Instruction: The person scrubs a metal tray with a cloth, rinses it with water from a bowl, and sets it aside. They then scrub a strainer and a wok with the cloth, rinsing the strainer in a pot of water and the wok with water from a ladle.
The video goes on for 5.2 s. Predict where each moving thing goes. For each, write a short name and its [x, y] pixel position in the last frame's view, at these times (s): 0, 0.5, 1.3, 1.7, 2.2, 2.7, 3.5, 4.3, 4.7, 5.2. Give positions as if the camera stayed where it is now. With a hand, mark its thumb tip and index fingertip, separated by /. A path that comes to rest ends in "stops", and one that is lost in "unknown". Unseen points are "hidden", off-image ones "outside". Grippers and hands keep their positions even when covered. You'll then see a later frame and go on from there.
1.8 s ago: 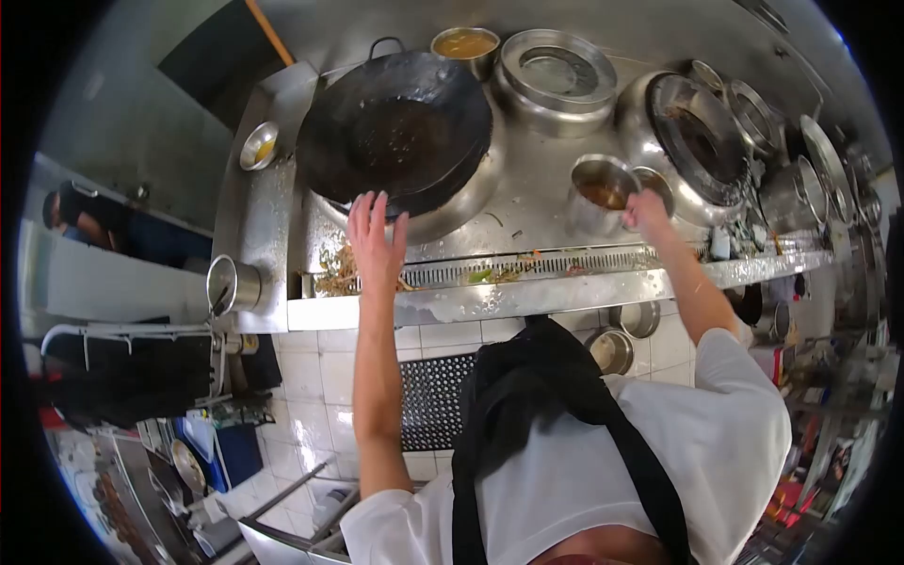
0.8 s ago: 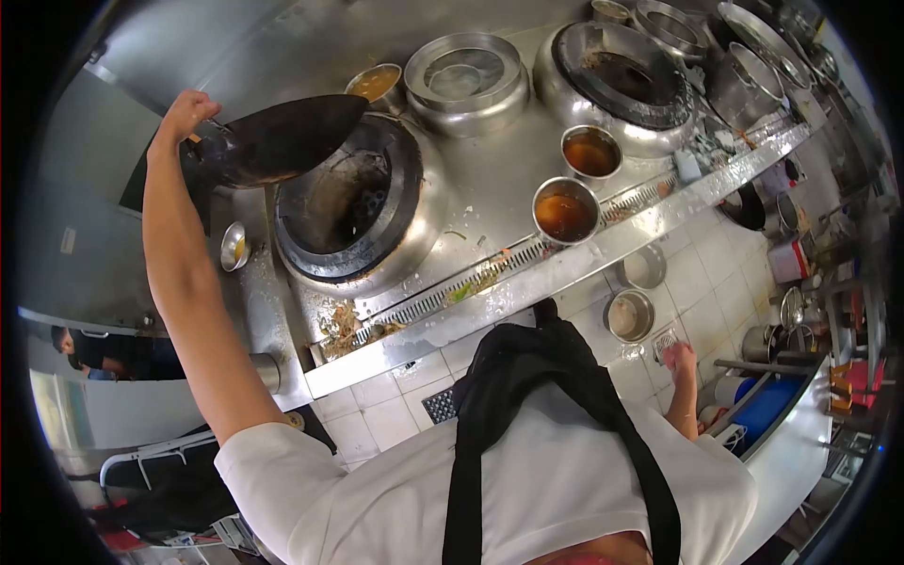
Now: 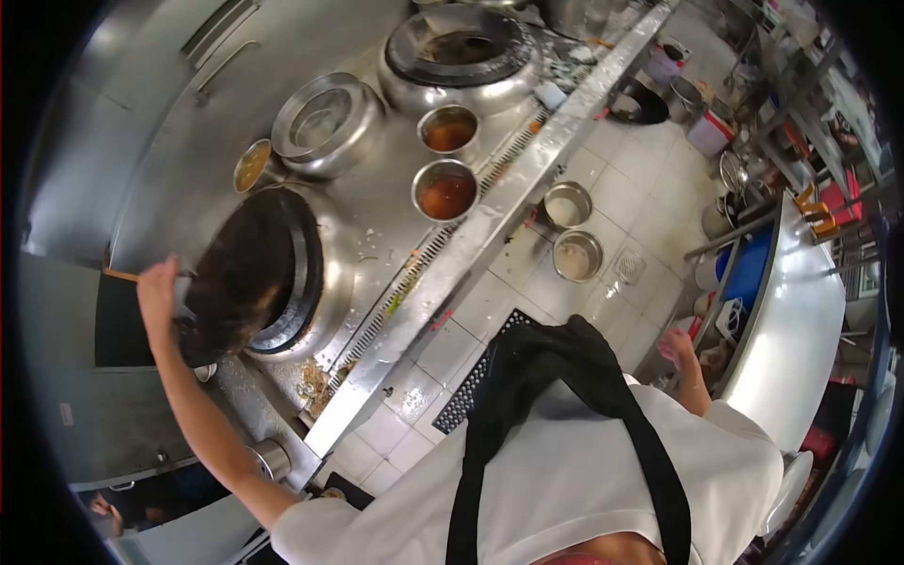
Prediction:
large black wok: [237, 280] [233, 250] [385, 26] [539, 18] [504, 26] [500, 13] [484, 29] [474, 27] stops
light blue cloth: [549, 96] [549, 96] [549, 96] [549, 96] [551, 97] outside outside [475, 57] [419, 58] [401, 18]
left hand: [171, 257]/[165, 280] [120, 138]/[129, 129] outside outside [573, 52]/[575, 63] [538, 12]/[545, 18] [570, 35]/[579, 39] [541, 25]/[539, 32] [540, 15]/[541, 18] [559, 26]/[559, 32]
right hand: [667, 331]/[666, 332] [691, 349]/[689, 350] [714, 253]/[715, 255] [698, 131]/[696, 131] [571, 84]/[569, 87] outside outside [514, 41]/[497, 44] [433, 43]/[419, 43] [417, 25]/[403, 21]

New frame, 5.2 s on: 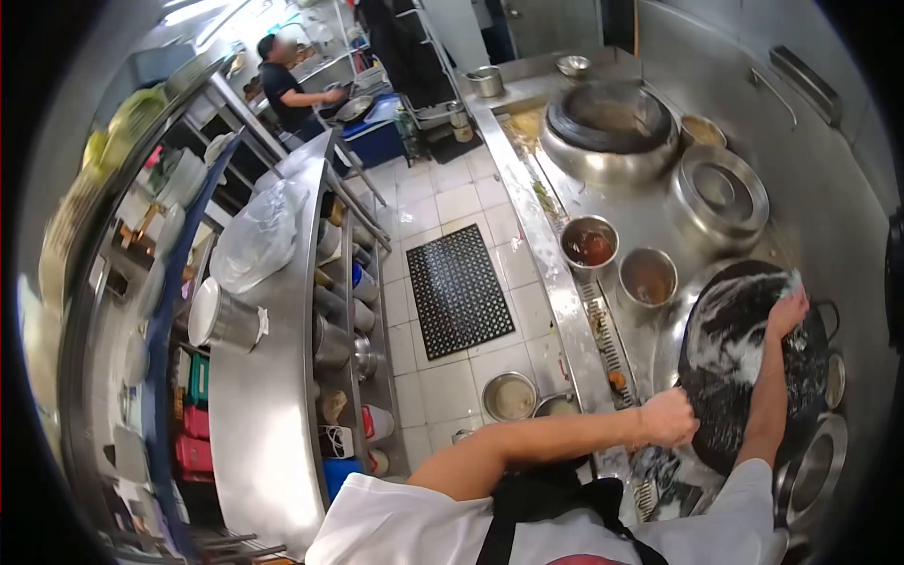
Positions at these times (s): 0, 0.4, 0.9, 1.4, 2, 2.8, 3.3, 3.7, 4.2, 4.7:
light blue cloth: [794, 288] [759, 317] [756, 312] [791, 416] [767, 379] [759, 281] [778, 283] [761, 413] [756, 545] outside
left hand: [687, 435]/[679, 428] [688, 438]/[680, 433] [701, 427]/[692, 428] [711, 420]/[701, 419] [711, 399]/[703, 397] [600, 414]/[613, 403] [518, 402]/[523, 395] [549, 394]/[557, 389] [675, 402]/[694, 390] [706, 482]/[730, 474]
right hand: [775, 294]/[783, 278] [760, 330]/[759, 321] [749, 333]/[752, 323] [782, 424]/[783, 414] [767, 385]/[775, 377] [776, 291]/[777, 281] [772, 292]/[782, 284] [746, 410]/[755, 410] outside/[748, 564] unknown

